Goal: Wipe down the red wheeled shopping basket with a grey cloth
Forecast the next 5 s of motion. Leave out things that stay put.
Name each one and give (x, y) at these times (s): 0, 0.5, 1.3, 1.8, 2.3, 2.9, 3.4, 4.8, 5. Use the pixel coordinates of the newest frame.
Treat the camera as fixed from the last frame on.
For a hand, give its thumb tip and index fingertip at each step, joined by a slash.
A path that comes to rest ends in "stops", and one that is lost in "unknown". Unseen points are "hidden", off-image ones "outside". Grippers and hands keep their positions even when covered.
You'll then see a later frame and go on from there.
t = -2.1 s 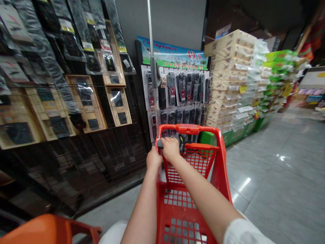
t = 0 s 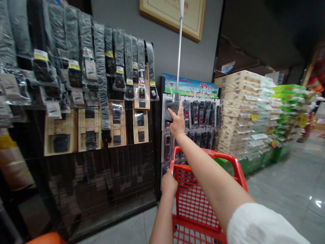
grey cloth: (173, 111) (172, 142) (202, 134) (191, 147) (180, 149) (186, 151) (218, 151) (230, 165) (234, 186)
red wheeled shopping basket: (205, 202) (209, 210) (208, 214) (207, 215) (207, 216) (208, 216) (208, 220) (203, 224) (204, 226)
right hand: (174, 121)/(168, 110) (176, 152)/(167, 141) (203, 143)/(197, 133) (187, 149)/(186, 147) (181, 153)/(173, 150) (189, 157)/(182, 156) (224, 159)/(212, 150) (242, 179)/(224, 169) (244, 199)/(226, 192)

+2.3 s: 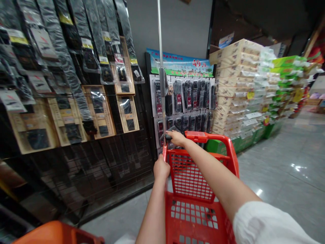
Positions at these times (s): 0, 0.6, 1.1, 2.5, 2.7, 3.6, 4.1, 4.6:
grey cloth: (171, 135) (177, 136) (209, 134) (221, 146) (224, 165) (182, 149) (171, 142) (163, 157)
red wheeled shopping basket: (197, 194) (198, 194) (198, 197) (193, 201) (194, 203) (194, 202) (194, 203) (199, 209)
left hand: (167, 160)/(166, 159) (167, 160)/(167, 158) (167, 159)/(167, 158) (162, 159)/(161, 158) (162, 160)/(161, 157) (163, 161)/(162, 158) (167, 164)/(166, 158) (146, 160)/(164, 159)
right hand: (171, 139)/(163, 137) (180, 142)/(173, 141) (215, 141)/(204, 133) (232, 158)/(214, 150) (232, 176)/(215, 171) (176, 152)/(171, 145) (173, 147)/(169, 138) (168, 164)/(159, 158)

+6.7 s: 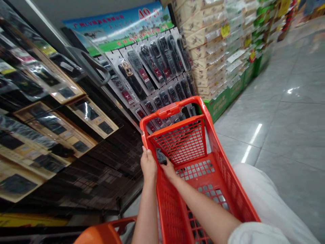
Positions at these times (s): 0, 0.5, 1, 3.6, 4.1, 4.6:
grey cloth: (161, 157) (164, 160) (162, 160) (173, 175) (167, 159) (167, 161)
red wheeled shopping basket: hidden (194, 171) (196, 172) (199, 185) (195, 183) (194, 180)
right hand: (160, 164)/(159, 155) (162, 165)/(161, 158) (161, 164)/(160, 155) (169, 181)/(167, 174) (166, 165)/(163, 160) (168, 167)/(164, 162)

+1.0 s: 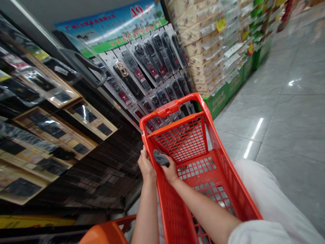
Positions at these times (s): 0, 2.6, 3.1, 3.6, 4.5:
grey cloth: (161, 159) (173, 174) (167, 158) (167, 160) (204, 160)
red wheeled shopping basket: (194, 170) (197, 182) (194, 180) (192, 177) (197, 180)
left hand: (143, 151)/(146, 143) (152, 147)/(150, 140) (151, 148)/(148, 140) (148, 148)/(142, 142) (159, 152)/(150, 142)
right hand: (160, 163)/(159, 155) (168, 179)/(167, 172) (166, 164)/(163, 159) (167, 166)/(164, 160) (201, 160)/(199, 159)

